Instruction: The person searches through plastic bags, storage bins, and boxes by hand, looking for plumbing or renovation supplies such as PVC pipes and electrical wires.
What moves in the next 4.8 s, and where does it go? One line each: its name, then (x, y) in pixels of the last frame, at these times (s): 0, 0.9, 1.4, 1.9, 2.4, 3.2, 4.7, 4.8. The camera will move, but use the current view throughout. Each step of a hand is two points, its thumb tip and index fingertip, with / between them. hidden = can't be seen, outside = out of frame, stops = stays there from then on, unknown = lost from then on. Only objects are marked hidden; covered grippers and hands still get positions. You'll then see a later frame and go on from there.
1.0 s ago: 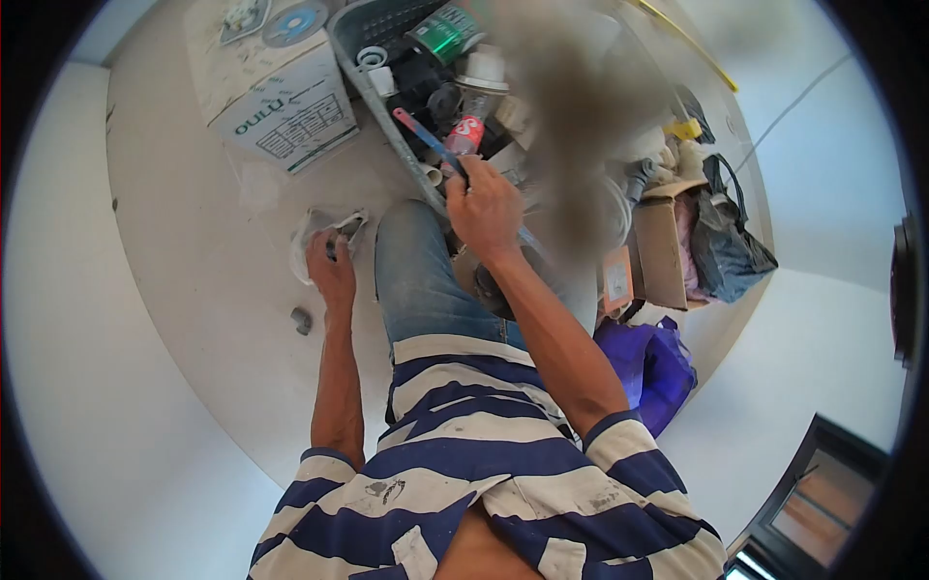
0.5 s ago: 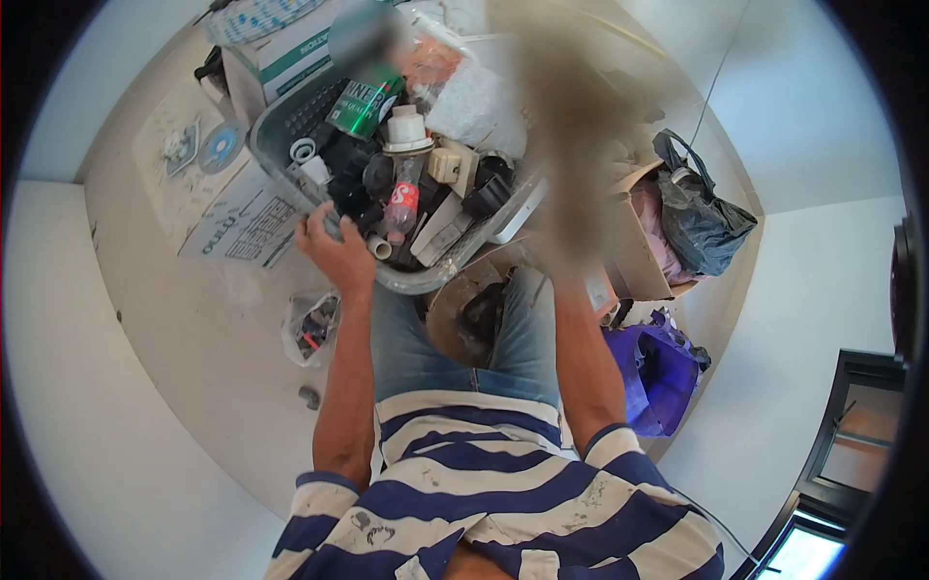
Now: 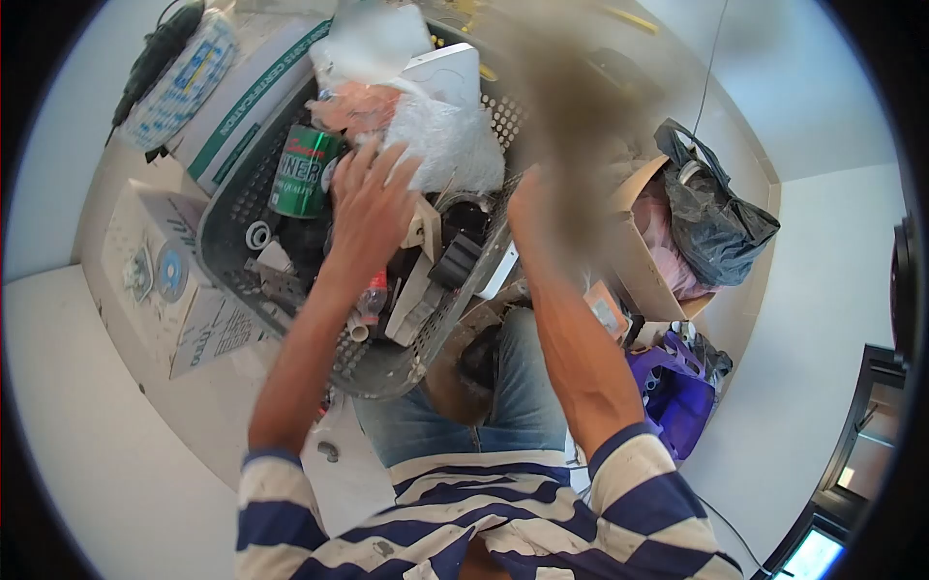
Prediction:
gray perforated plastic basket: (363, 210) (413, 189) (419, 185) (430, 183) (443, 175) (428, 194) (426, 181) (424, 185)
bubble wrap sheet: (440, 142) (377, 145) (375, 193) stops
orange and white plastic packet: (356, 109) (315, 113) (321, 122) stops
white square LED panel: (443, 77) (443, 77) (446, 90) (389, 78) (398, 84) (427, 100) stops
black plastic bag with handles: (717, 217) (717, 217) (717, 217) (717, 217) (717, 217) (717, 217) (730, 216) (736, 212)
left hand: (413, 194)/(416, 156) (358, 173)/(345, 132) (430, 88)/(419, 58) (369, 82)/(346, 69) (387, 86)/(362, 62) (504, 216)/(491, 199) (494, 220)/(492, 203) (492, 221)/(490, 204)
right hand: (524, 182)/(543, 176) (537, 163)/(553, 166) (533, 165)/(548, 167) (533, 166)/(549, 165) (535, 165)/(551, 165) (586, 238)/(586, 236) (672, 159)/(682, 158) (693, 160)/(705, 169)

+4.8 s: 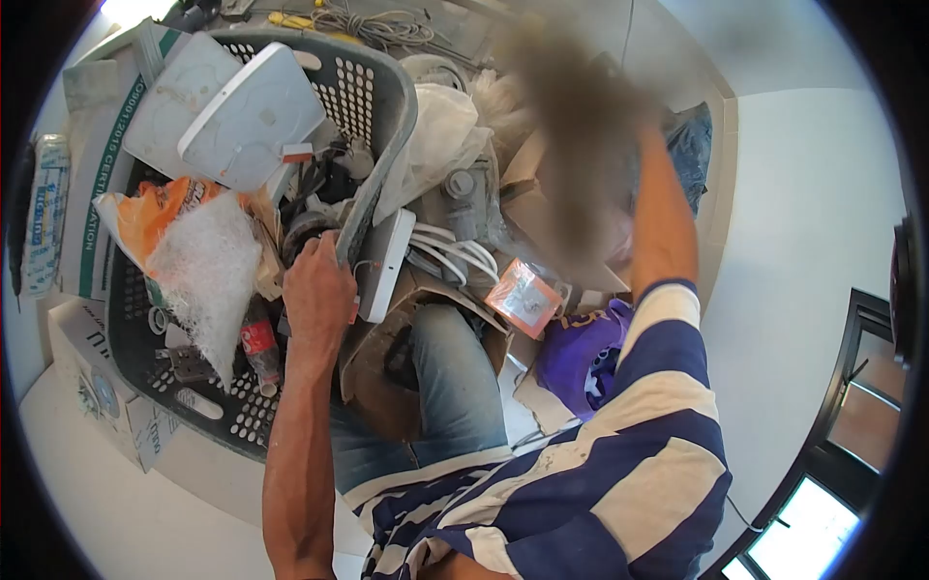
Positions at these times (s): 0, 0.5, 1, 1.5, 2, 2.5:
gray perforated plastic basket: (251, 246) (251, 254) (254, 245) (273, 235) stops
blue hacksaw blade with red tip: hidden (882, 294) (811, 292) hidden hidden hidden
black plastic bag with handles: (685, 152) (782, 231) (732, 296) (716, 284) (697, 271) (697, 271)
pink plastic bag: (599, 201) (599, 201) (599, 201) (599, 201) (609, 185) (647, 205)
right hand: (621, 91)/(640, 100) (875, 267)/(863, 265) (797, 285)/(786, 292) (708, 225)/(716, 233) (640, 171)/(652, 173) (636, 210)/(631, 211)

